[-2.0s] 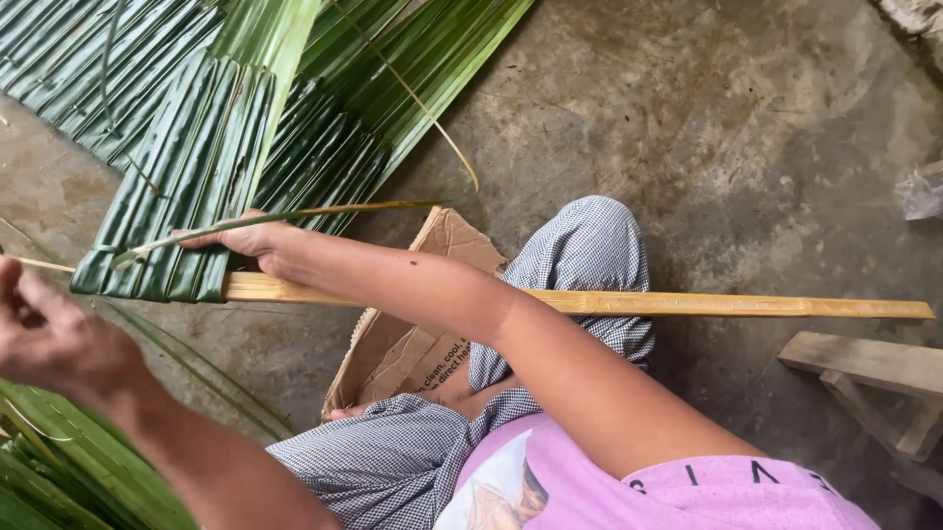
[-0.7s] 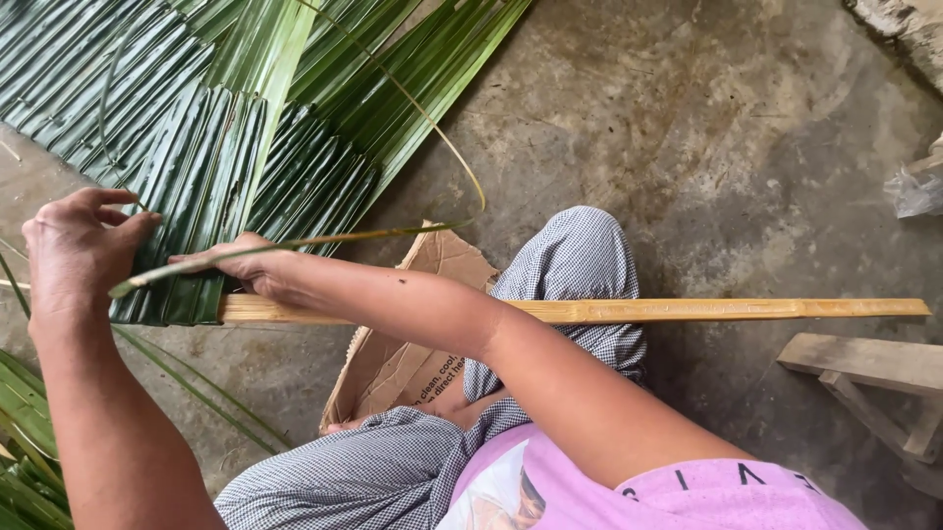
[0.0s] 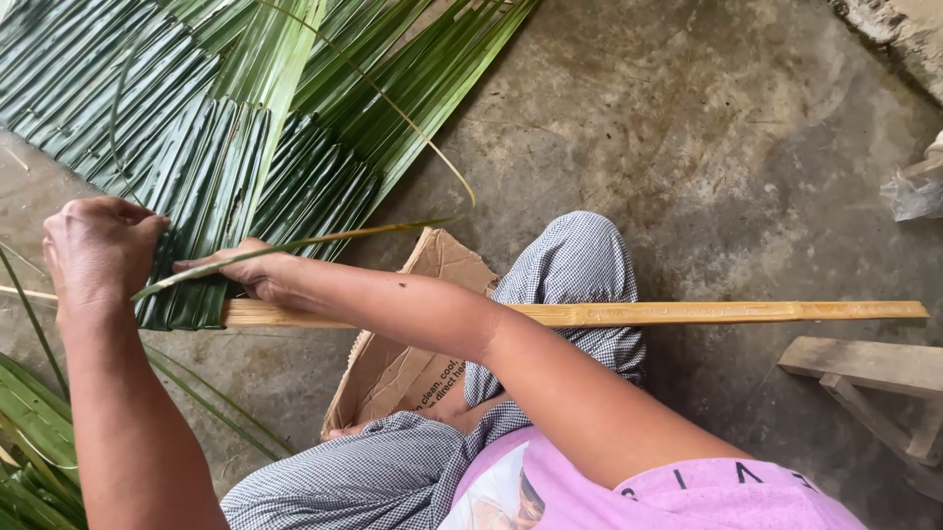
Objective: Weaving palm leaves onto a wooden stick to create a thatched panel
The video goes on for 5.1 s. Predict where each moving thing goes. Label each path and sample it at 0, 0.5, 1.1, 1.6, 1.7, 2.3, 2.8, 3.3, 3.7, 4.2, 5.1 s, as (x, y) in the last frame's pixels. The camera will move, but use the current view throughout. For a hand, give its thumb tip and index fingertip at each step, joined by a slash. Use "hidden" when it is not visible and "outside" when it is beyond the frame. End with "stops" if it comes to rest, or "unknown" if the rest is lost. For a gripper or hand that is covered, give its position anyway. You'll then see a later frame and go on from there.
bamboo stick with folded palm leaf panel: (206, 213) (211, 217) (207, 220) (191, 230) (195, 229) (210, 219) stops
thin green stitching strip: (324, 237) (346, 219) (362, 224) (141, 163) (60, 141) (61, 270) (54, 252) (44, 224) (44, 245) (40, 232) (36, 225)
left hand: (152, 225)/(147, 219) (157, 232)/(147, 230) (144, 226)/(138, 238) (18, 248)/(31, 241) (22, 320)/(37, 315) (156, 323)/(166, 308) (166, 321)/(172, 305) (134, 305)/(134, 299) (148, 287)/(139, 286) stops
right hand: (176, 272)/(195, 283) (181, 282)/(181, 274) (182, 288)/(196, 283) (181, 280)/(187, 281) (179, 278)/(187, 280) (196, 271)/(200, 271) stops

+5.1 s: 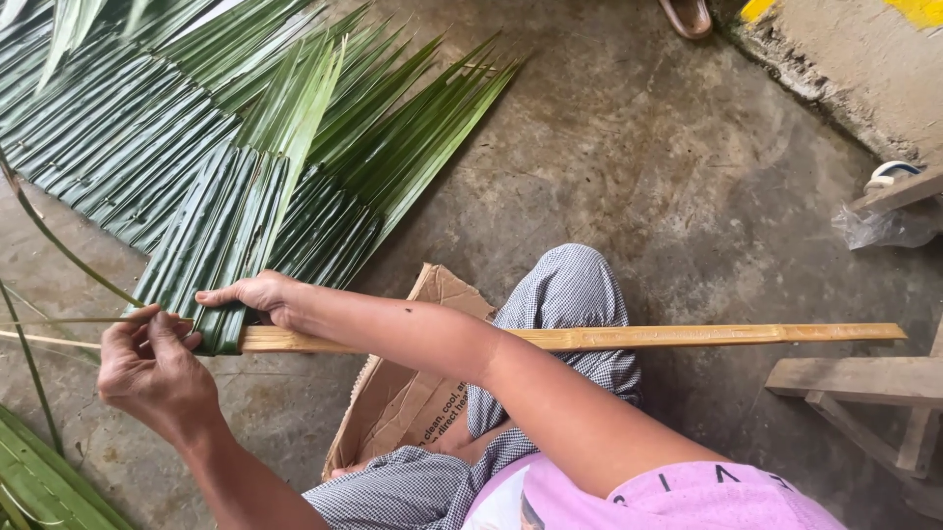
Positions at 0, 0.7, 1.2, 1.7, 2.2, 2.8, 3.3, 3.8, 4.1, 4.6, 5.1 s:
bamboo stick with folded palm leaf panel: (214, 253) (215, 255) (216, 250) (215, 250) (217, 251) (218, 253) (218, 249) (208, 276) (205, 271) (193, 267) (200, 251)
thin green stitching strip: (66, 253) (70, 262) (73, 259) (72, 259) (75, 260) (78, 261) (73, 253) (99, 307) (92, 302) (88, 295) (63, 264)
left hand: (160, 317)/(158, 308) (151, 317)/(146, 311) (156, 316)/(152, 307) (156, 317)/(155, 307) (159, 314)/(156, 307) (158, 313)/(156, 306) (158, 316)/(152, 303) (121, 343)/(118, 332) (139, 342)/(135, 334) (140, 334)/(137, 325) (168, 322)/(164, 319)

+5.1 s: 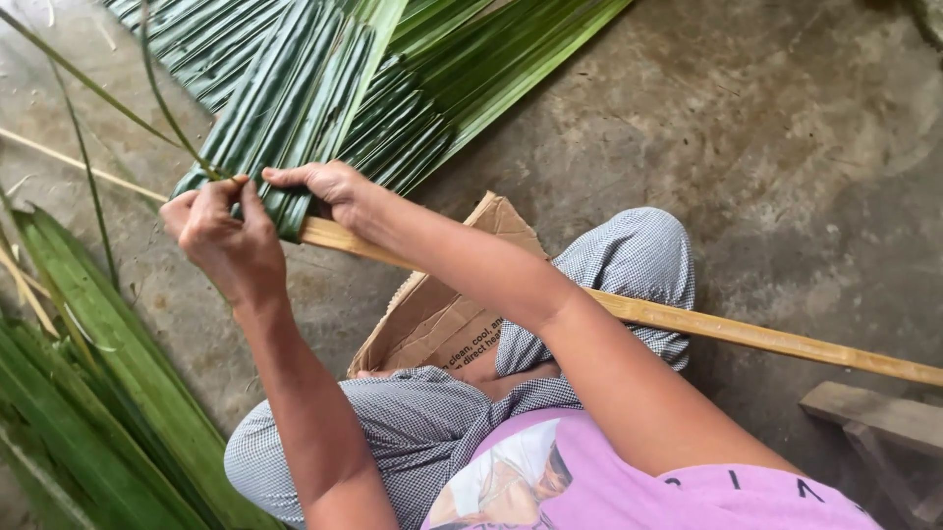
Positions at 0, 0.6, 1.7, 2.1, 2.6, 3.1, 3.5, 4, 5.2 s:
bamboo stick with folded palm leaf panel: (284, 125) (274, 109) (248, 82) (255, 71) (262, 73) (260, 79) (262, 80) (265, 79) (252, 84)
thin green stitching strip: (159, 100) (167, 92) (199, 30) (162, 28) (210, 35) (201, 38) (206, 32) (203, 29) (176, 105)
left hand: (248, 189)/(245, 184) (234, 175)/(236, 203) (263, 183)/(248, 156) (302, 222)/(284, 193) (281, 218)/(281, 204) (286, 218)/(289, 205) (289, 219)/(291, 205) (283, 217)/(282, 197) (263, 198)/(263, 187)
right hand: (271, 180)/(268, 180) (262, 175)/(259, 172) (247, 134)/(242, 139) (243, 114)/(268, 130) (257, 124)/(249, 123) (252, 129)/(250, 138) (255, 130)/(251, 134) (257, 128)/(253, 134) (244, 135)/(236, 136)

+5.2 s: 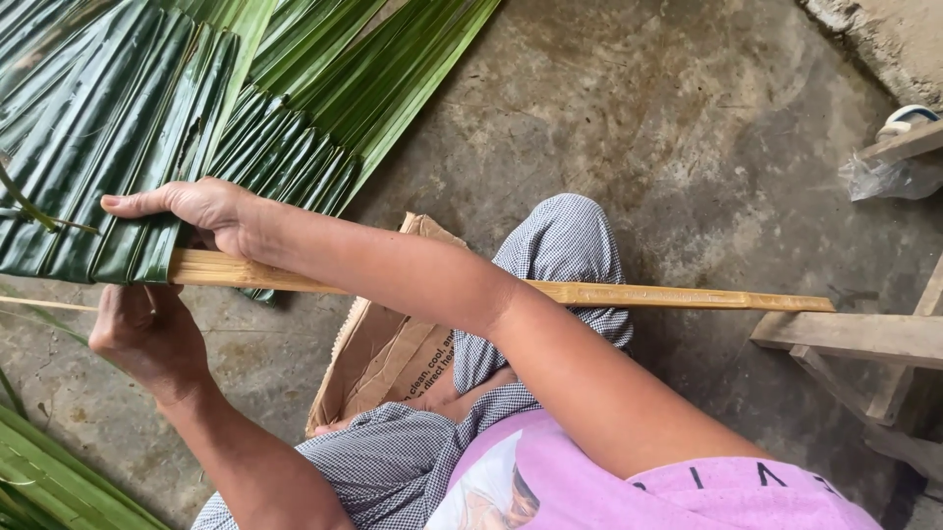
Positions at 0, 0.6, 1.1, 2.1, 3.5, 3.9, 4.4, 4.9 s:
thin green stitching strip: (18, 196) (28, 214) (21, 206) (11, 122) (14, 119) (21, 116) (28, 120) (31, 121)
right hand: (114, 211)/(108, 213) (112, 214)/(107, 215) (116, 216)/(109, 216) (116, 214)/(113, 217) (114, 216)/(115, 223) (122, 218)/(114, 220) (122, 220)/(120, 224) (120, 218)/(123, 225)

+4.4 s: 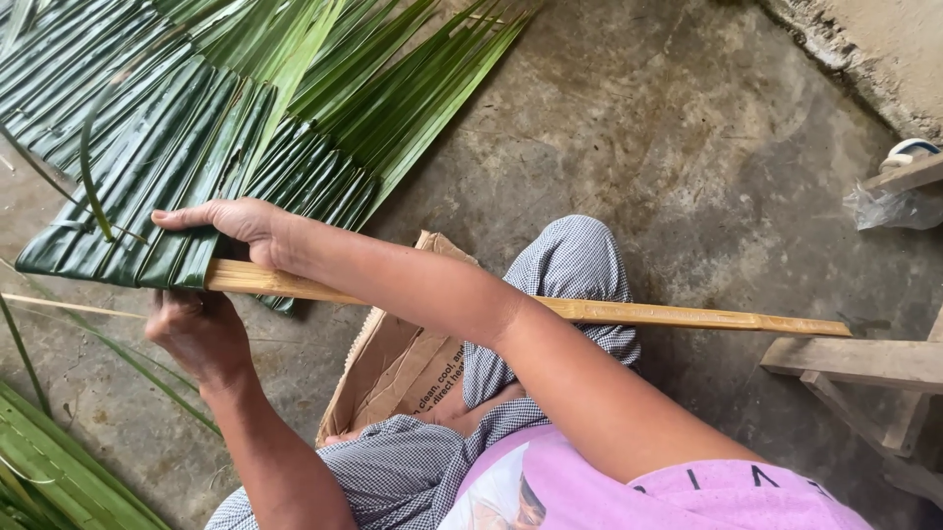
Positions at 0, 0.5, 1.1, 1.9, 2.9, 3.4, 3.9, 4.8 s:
bamboo stick with folded palm leaf panel: (159, 180) (161, 177) (162, 179) (167, 192) (154, 189) (163, 178) (179, 183) (196, 192)
thin green stitching strip: (87, 132) (89, 133) (90, 130) (113, 169) (108, 172) (80, 154) (108, 162) (133, 143)
left hand: (199, 280)/(196, 268) (202, 278)/(195, 266) (202, 277)/(199, 267) (195, 291)/(205, 281) (203, 277)/(180, 256) (220, 255)/(211, 260) (145, 309)/(147, 297) (146, 278)/(154, 284)
right hand: (162, 225)/(158, 230) (160, 224)/(161, 231) (162, 225)/(163, 233) (160, 214)/(184, 226) (159, 225)/(170, 231) (160, 231)/(165, 236) (170, 239)/(182, 247) (182, 255)/(211, 266)

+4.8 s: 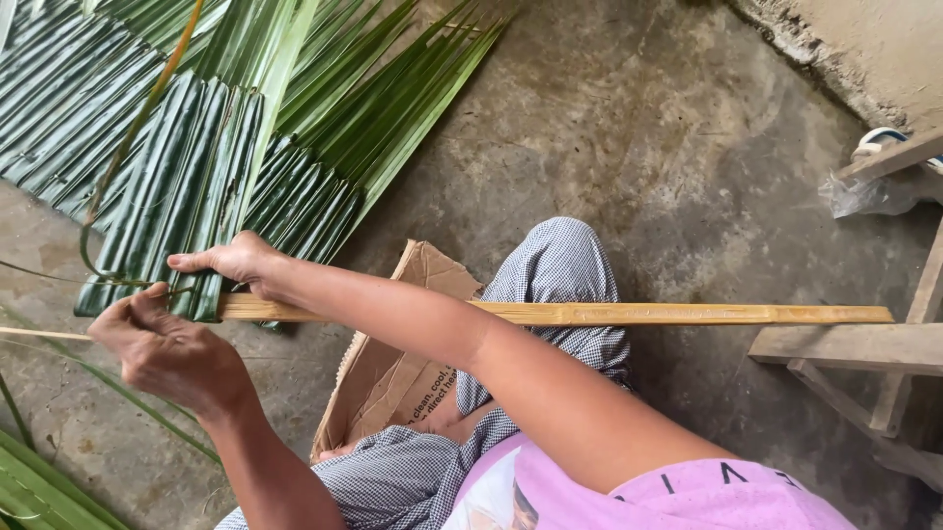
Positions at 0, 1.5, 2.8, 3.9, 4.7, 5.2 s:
bamboo stick with folded palm leaf panel: (184, 206) (192, 209) (201, 221) (200, 222) (192, 225) (193, 201)
thin green stitching strip: (118, 159) (14, 141) (84, 132) (60, 237) (70, 214) (46, 220)
left hand: (136, 291)/(145, 297) (11, 190)/(55, 183) (9, 408)/outside (116, 240)/(110, 234) (134, 251)/(132, 241) (217, 274)/(193, 265)
right hand: (173, 268)/(202, 279) (170, 260)/(200, 269) (189, 271)/(206, 277) (204, 261)/(198, 260) (193, 263)/(188, 262) (176, 247)/(206, 254)

